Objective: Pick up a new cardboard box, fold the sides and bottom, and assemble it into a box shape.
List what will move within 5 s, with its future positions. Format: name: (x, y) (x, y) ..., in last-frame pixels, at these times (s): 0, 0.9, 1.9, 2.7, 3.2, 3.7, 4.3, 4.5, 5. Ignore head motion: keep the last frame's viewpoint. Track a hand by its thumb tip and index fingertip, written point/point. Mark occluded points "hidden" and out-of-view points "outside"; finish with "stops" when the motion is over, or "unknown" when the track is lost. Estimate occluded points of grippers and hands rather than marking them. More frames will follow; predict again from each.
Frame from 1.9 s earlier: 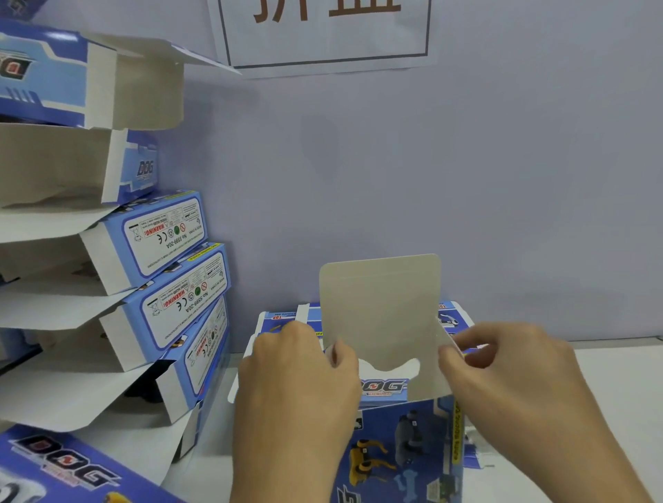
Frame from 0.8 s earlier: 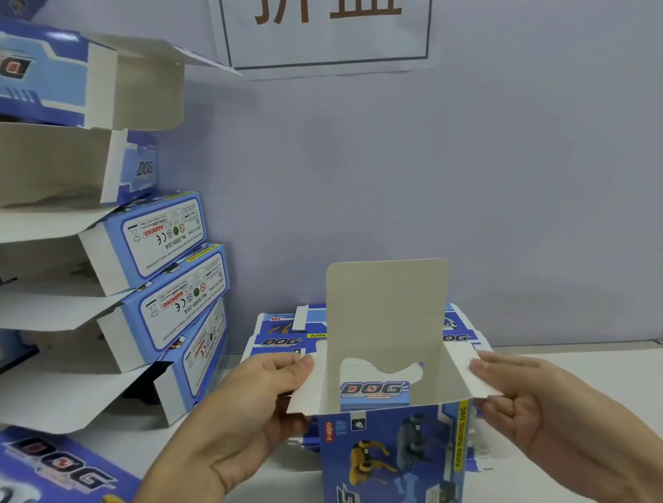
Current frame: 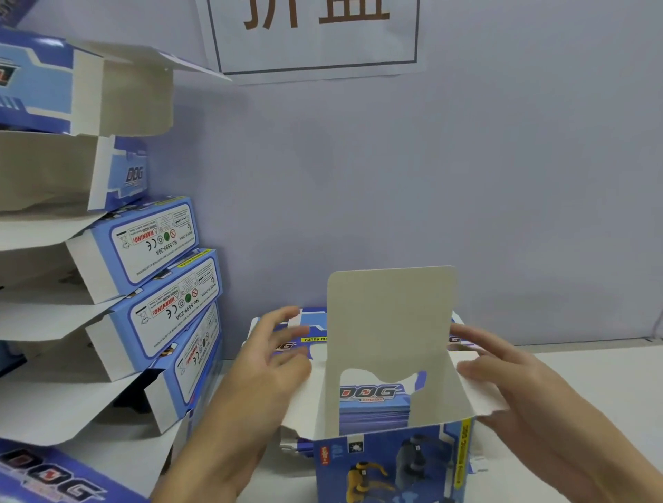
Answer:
blue robot dog cardboard box: (392, 427) (394, 457) (399, 488) (400, 496) (389, 458) (375, 408) (394, 365) (381, 356) (378, 351)
left hand: (303, 359)/(312, 315) (341, 341)/(361, 299) (360, 331)/(364, 289) (357, 326)/(376, 319) (356, 379)/(343, 352) (290, 309)/(308, 295) (350, 309)/(347, 280) (339, 315)/(343, 297) (306, 303)/(342, 311)
right hand: (455, 373)/(429, 334) (439, 322)/(420, 314) (427, 316)/(417, 280) (426, 316)/(423, 317) (440, 367)/(427, 360) (478, 297)/(430, 289) (466, 282)/(403, 285) (444, 291)/(390, 295) (428, 305)/(387, 310)

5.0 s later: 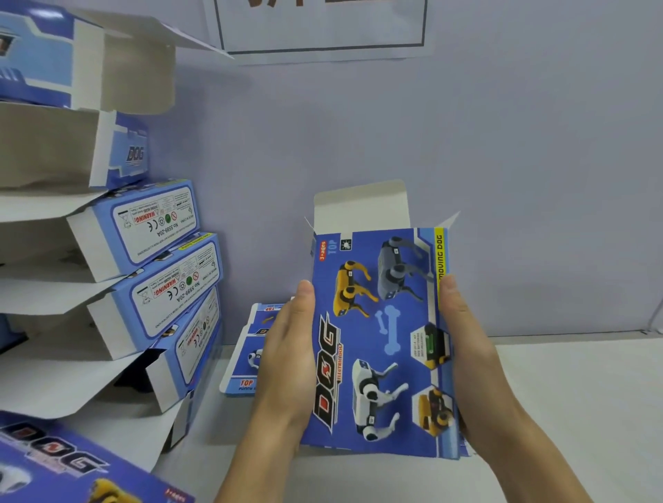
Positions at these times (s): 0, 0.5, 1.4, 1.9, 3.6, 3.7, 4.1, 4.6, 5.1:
blue robot dog cardboard box: (379, 334) (384, 327) (382, 327) hidden hidden hidden (409, 327) (407, 320) (399, 178)
left hand: (309, 285)/(343, 295) (308, 277)/(352, 273) (290, 298)/(327, 306) unknown
right hand: (431, 288)/(388, 295) (425, 303)/(418, 271) (454, 318)/(437, 315) unknown

